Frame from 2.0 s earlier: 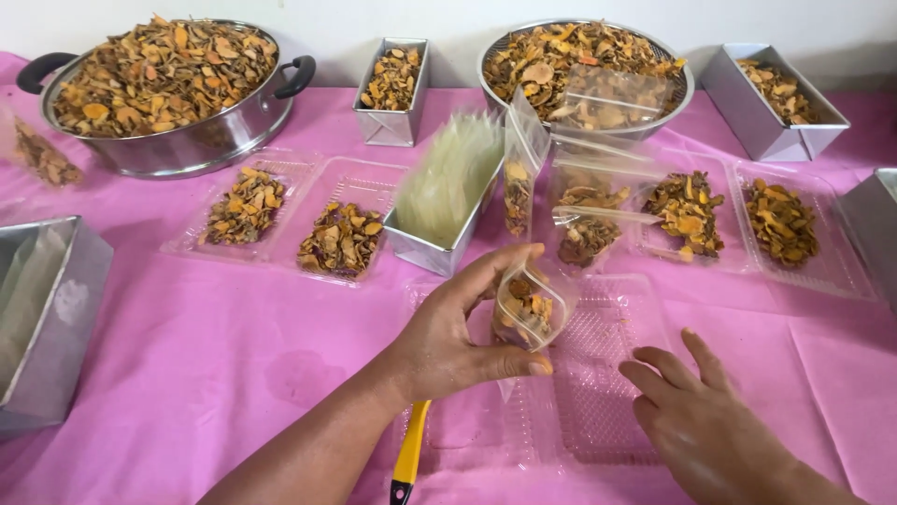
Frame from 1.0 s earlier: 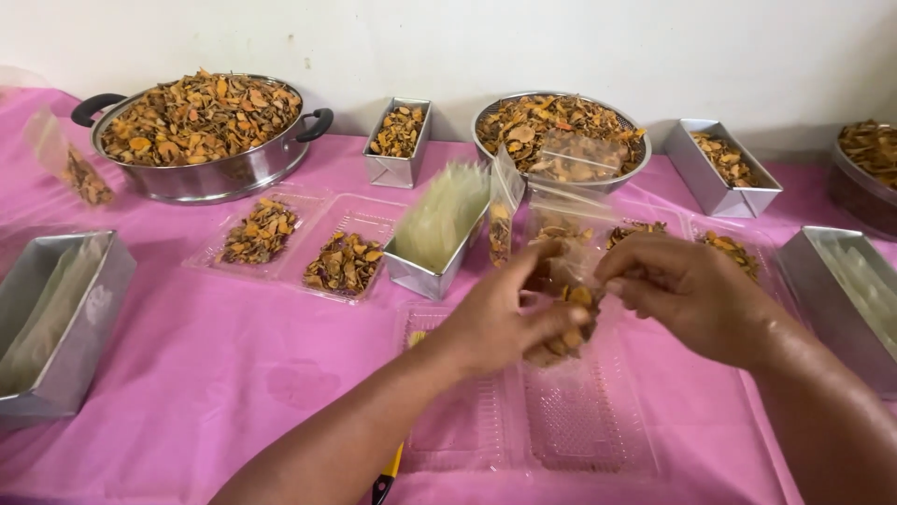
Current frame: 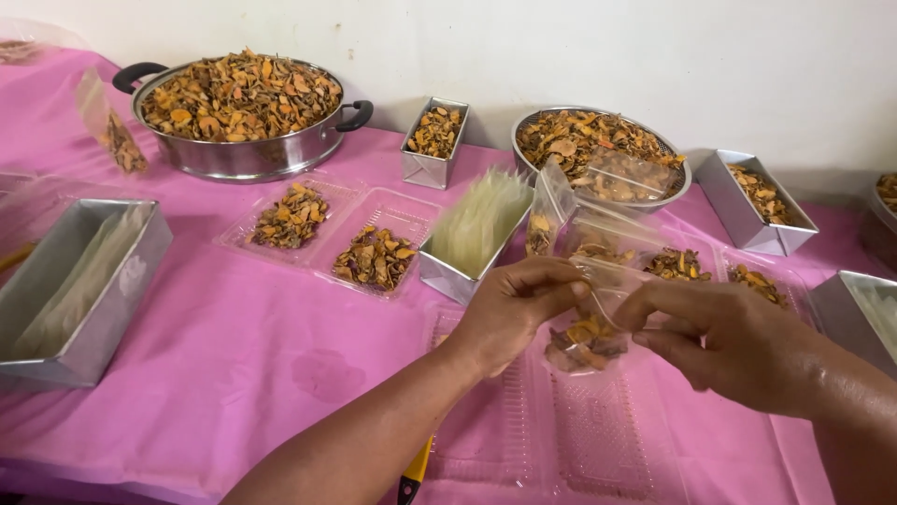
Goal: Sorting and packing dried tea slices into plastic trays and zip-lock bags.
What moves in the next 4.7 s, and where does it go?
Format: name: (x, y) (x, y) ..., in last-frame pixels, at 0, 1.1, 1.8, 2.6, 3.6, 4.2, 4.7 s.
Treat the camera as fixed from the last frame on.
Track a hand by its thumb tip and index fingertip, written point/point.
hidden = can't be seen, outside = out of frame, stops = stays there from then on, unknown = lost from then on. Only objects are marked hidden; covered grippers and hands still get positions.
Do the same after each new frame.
zip-lock bag of dried slices: (589, 325) (575, 325) (576, 328) (590, 323) (591, 314) (584, 303) (578, 300)
left hand: (580, 291)/(585, 281) (580, 296)/(587, 291) (581, 286)/(580, 285) (585, 300)/(584, 300) (586, 308)/(591, 295) (572, 296)/(569, 294) (564, 289)/(563, 285)
right hand: (640, 337)/(622, 342) (633, 337)/(619, 340) (643, 341)/(653, 307) (602, 310)/(598, 305) (608, 309)/(601, 309) (616, 300)/(611, 296) (623, 290)/(619, 279)

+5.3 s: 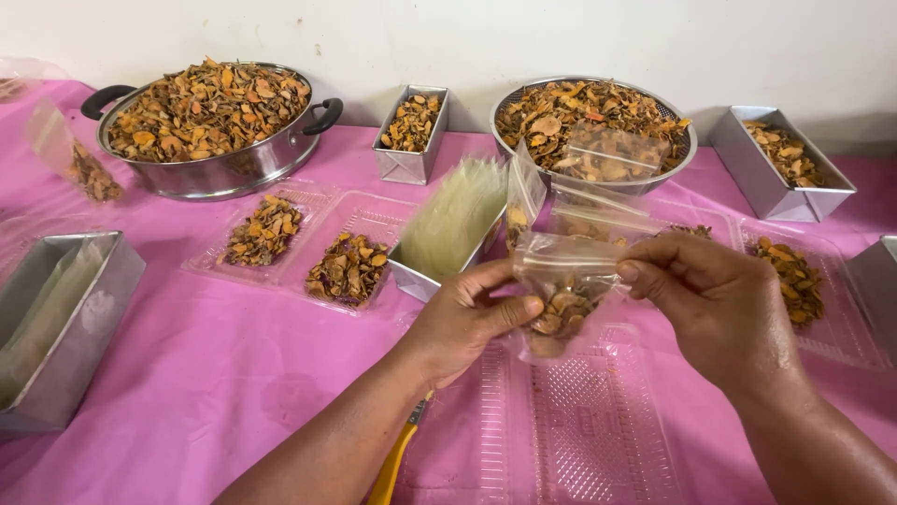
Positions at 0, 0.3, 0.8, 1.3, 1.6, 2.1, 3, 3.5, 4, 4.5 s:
zip-lock bag of dried slices: (565, 295) (522, 248) (544, 248) (537, 255) (536, 250) (805, 145) (529, 188) (532, 196) (536, 206) (540, 218)
left hand: (536, 310)/(547, 271) (491, 260)/(499, 232) (501, 279)/(521, 270) (539, 307)/(548, 279) (545, 309)/(536, 289) (560, 438)/(589, 382) (570, 456)/(599, 430) (565, 450)/(588, 428) (565, 455)/(572, 442) (541, 408)/(565, 375)
right hand: (626, 275)/(627, 256) (644, 267)/(638, 252) (593, 299)/(589, 295) (587, 309)/(590, 308) (618, 276)/(613, 262) (857, 216)/(807, 217) (536, 149)/(553, 164) (458, 245)/(443, 193) (561, 187)/(547, 185) (563, 185)/(535, 175)

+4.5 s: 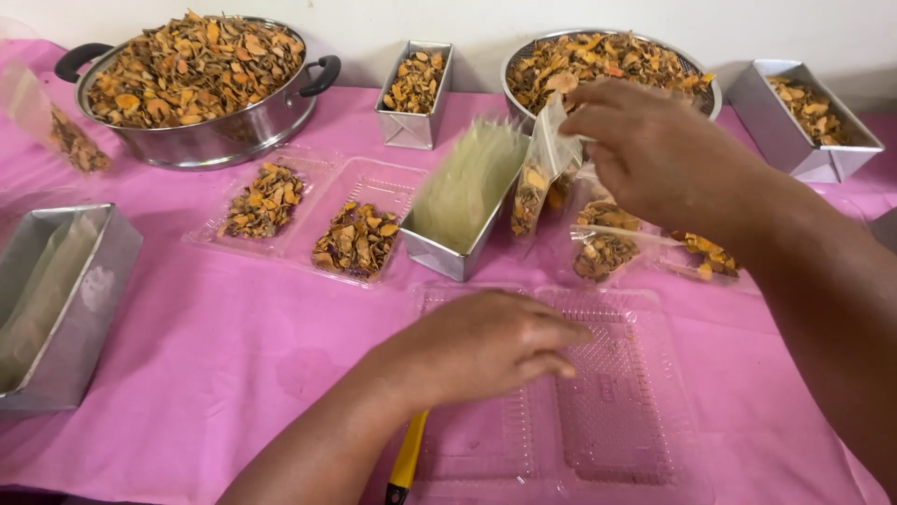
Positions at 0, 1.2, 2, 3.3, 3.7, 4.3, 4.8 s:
yellow-handled brush: (412, 435) (453, 438) (884, 404) hidden outside outside (796, 379)
empty clear clamshell tray: (541, 386) (541, 386) (522, 401) (293, 261) (284, 197) (279, 212) (279, 212)
clear clamshell tray of dried slices: (729, 257) (729, 257) (729, 257) (618, 436) (571, 460) (570, 426) (577, 435)
left hand: (569, 375)/(592, 341) (320, 425)/(395, 386) (499, 504)/(545, 467) (251, 323)/(276, 314) (238, 237)/(259, 227) (353, 309)/(385, 238) outside
right hand: (593, 142)/(560, 132) outside/(428, 500) (864, 412)/(854, 390) (726, 502)/(735, 465) outside outside/(543, 503) (765, 386)/(765, 372)

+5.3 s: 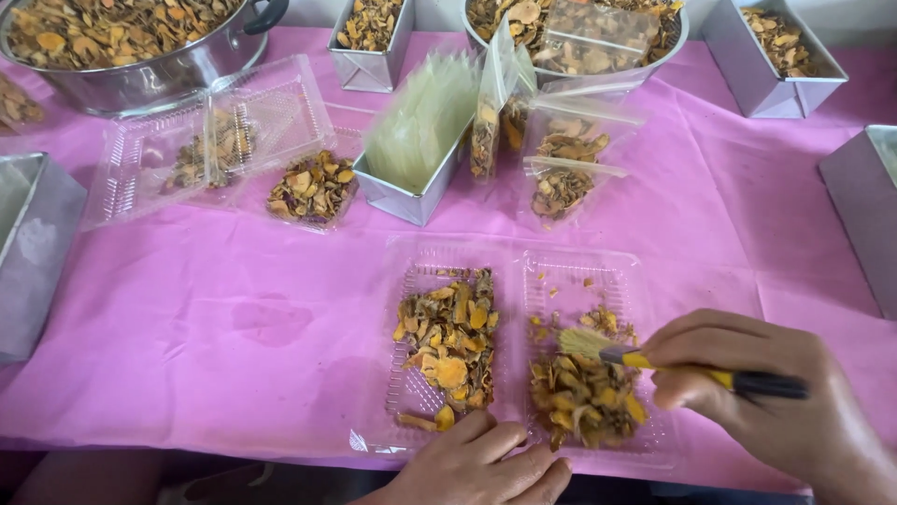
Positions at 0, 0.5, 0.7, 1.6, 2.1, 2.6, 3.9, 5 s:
yellow-handled brush: (673, 365) (627, 334) (660, 286) (674, 298) (666, 319) (631, 368) (756, 381) (705, 472)
left hand: (552, 463)/(559, 461) (556, 464)/(560, 458) (556, 463)/(559, 459) (554, 462)/(560, 458) (553, 462)/(560, 461) (560, 460)/(563, 460) (558, 403)/(573, 404) (588, 352)/(602, 367)
right hand: (663, 395)/(644, 357) (618, 352)/(606, 333) (641, 301)/(637, 294) (657, 301)/(656, 304) (643, 332)/(639, 330) (603, 383)/(597, 376) (779, 387)/(762, 390) outside/(732, 476)

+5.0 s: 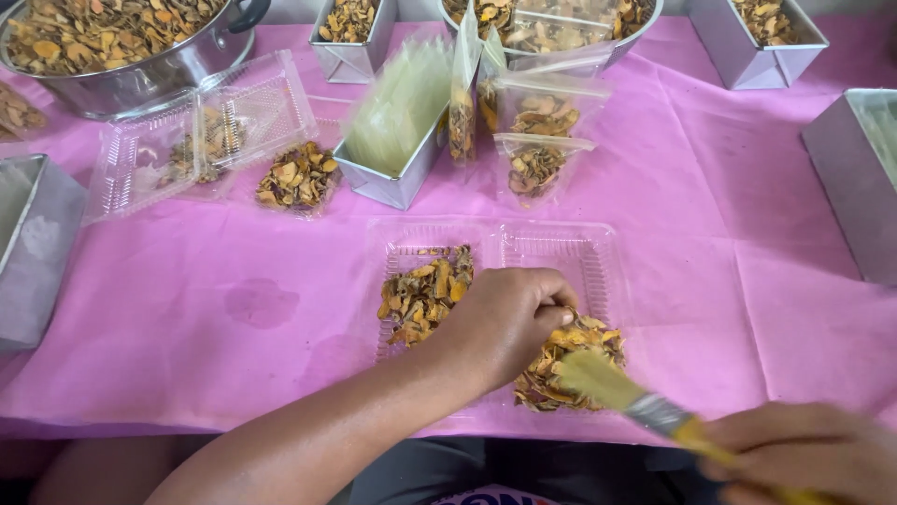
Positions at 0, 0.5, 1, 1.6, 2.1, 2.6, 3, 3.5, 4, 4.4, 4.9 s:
yellow-handled brush: (680, 425) (687, 370) (750, 321) (766, 336) (761, 350) (752, 370) (732, 385) (706, 354) (766, 344) (765, 339) (772, 361)
left hand: (564, 315)/(578, 330) (567, 312)/(583, 312) (538, 257)/(554, 253) (548, 317)/(565, 321) (542, 359)/(563, 371) (561, 335)/(572, 350) (580, 310)/(586, 310) (576, 279)/(583, 269) (537, 246)/(545, 242) (545, 293)/(557, 327) (580, 315)/(584, 329)
right hand: (712, 465)/(705, 427) (694, 416)/(684, 390) (743, 331)/(748, 334) (789, 359)/(784, 360) (773, 365)/(760, 371) (796, 399)/(771, 380) (770, 402)/(759, 404) (757, 372)/(741, 366) (798, 353)/(792, 354) (805, 349)/(786, 351) (832, 384)/(807, 377)

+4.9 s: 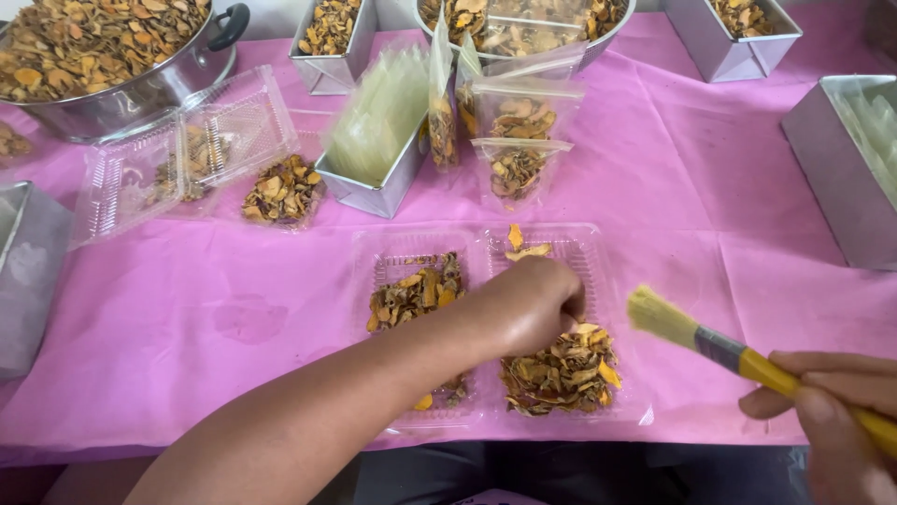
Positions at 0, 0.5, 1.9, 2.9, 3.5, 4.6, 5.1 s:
yellow-handled brush: (757, 366) (695, 374) (767, 363) (762, 368) (763, 374) (748, 366) (765, 360)
left hand: (566, 324)/(571, 338) (557, 310)/(567, 304) (499, 255)/(499, 253) (536, 330)/(564, 344) (547, 327)/(584, 340) (502, 237)/(522, 251) (517, 283)/(541, 293)
right hand: (816, 389)/(791, 382) (716, 394)/(706, 385) (797, 373)/(786, 381) (802, 383)/(794, 386) (807, 392)/(800, 396) (771, 375)/(762, 373) (801, 368)/(776, 383)

